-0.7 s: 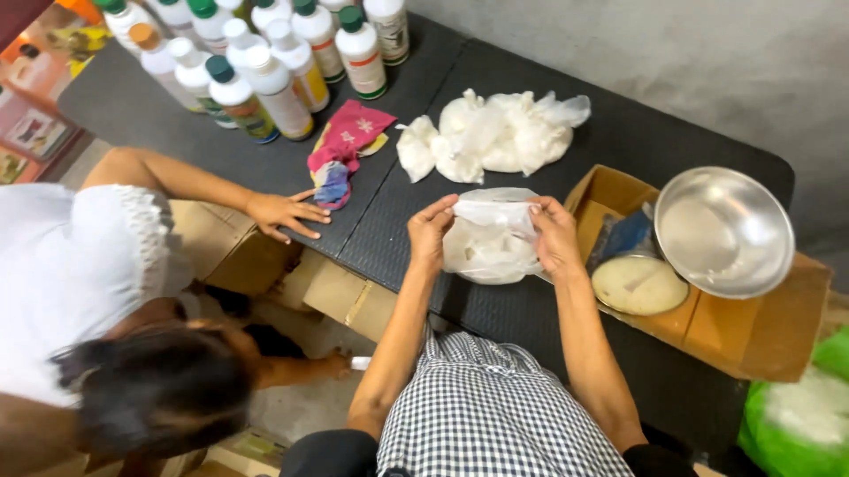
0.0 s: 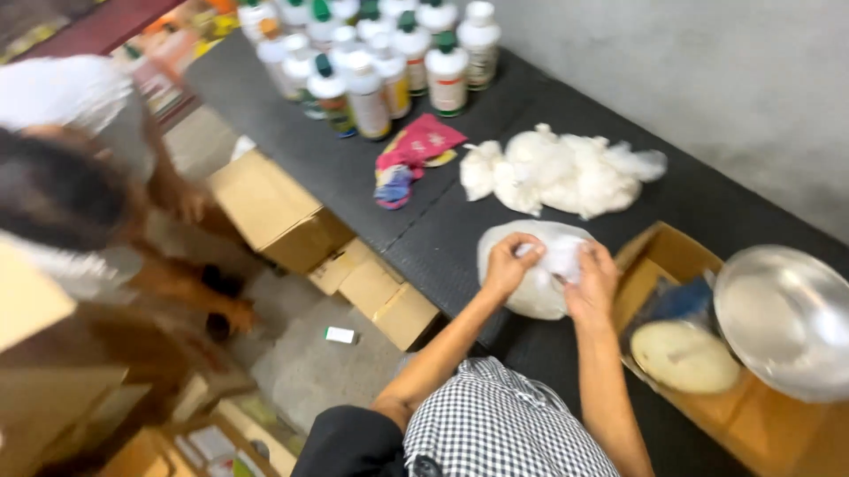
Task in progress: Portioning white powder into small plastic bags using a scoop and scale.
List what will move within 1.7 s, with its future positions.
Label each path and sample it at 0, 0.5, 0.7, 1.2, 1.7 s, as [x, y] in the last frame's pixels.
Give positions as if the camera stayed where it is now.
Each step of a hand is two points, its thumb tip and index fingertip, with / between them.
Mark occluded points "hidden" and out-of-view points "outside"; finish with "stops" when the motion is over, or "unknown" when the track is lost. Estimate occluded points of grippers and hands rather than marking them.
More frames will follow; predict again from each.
small translucent plastic bag: [561, 257] [547, 267] [549, 286] [562, 276] [554, 253]
left hand: [545, 249]/[542, 244] [525, 255]/[520, 263] [547, 269]/[537, 266] [529, 271]/[527, 262] [513, 268]/[520, 256]
right hand: [581, 246]/[582, 243] [565, 253]/[572, 244] [549, 278]/[552, 267] [589, 244]/[587, 244] [588, 218]/[573, 210]

